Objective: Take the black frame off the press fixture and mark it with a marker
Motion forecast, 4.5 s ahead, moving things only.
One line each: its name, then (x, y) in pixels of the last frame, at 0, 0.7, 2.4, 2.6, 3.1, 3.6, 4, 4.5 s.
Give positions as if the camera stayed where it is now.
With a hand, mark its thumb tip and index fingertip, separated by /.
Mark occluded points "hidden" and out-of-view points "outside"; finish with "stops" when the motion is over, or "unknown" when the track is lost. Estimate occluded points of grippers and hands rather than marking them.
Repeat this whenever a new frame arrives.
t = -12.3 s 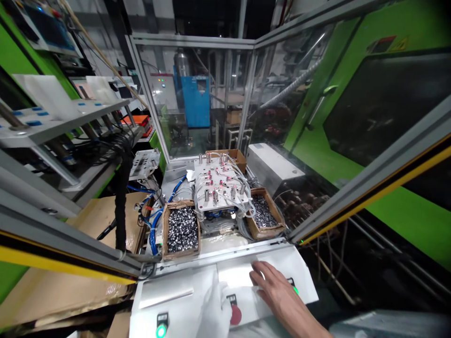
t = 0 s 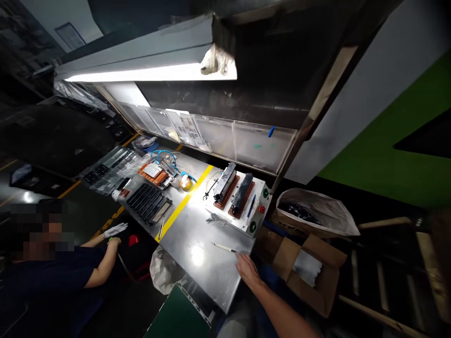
slim white trimming knife: (224, 248) (242, 258) (273, 220) (258, 194) hidden hidden hidden hidden
right hand: (238, 263)/(235, 256) (248, 264)/(243, 261) (273, 223)/(269, 217) (264, 202)/(258, 193) (253, 192)/(246, 186) (255, 188)/(246, 185) (255, 187)/(246, 184) (257, 186)/(248, 180)

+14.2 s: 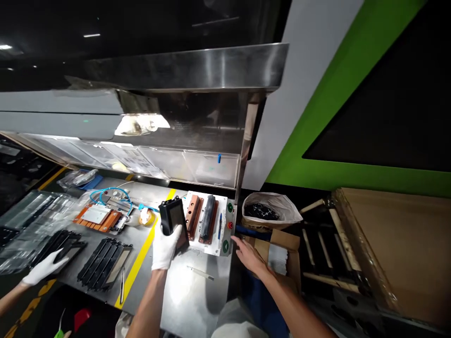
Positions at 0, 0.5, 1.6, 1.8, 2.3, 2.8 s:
black rectangular frame: (174, 223) (192, 310) outside outside outside outside
blue marker: (220, 225) (225, 236) outside outside outside hidden
left hand: (179, 226)/(169, 219) (189, 297)/(187, 286) outside outside outside outside
right hand: (240, 251)/(231, 238) (226, 241)/(225, 240) outside outside outside outside

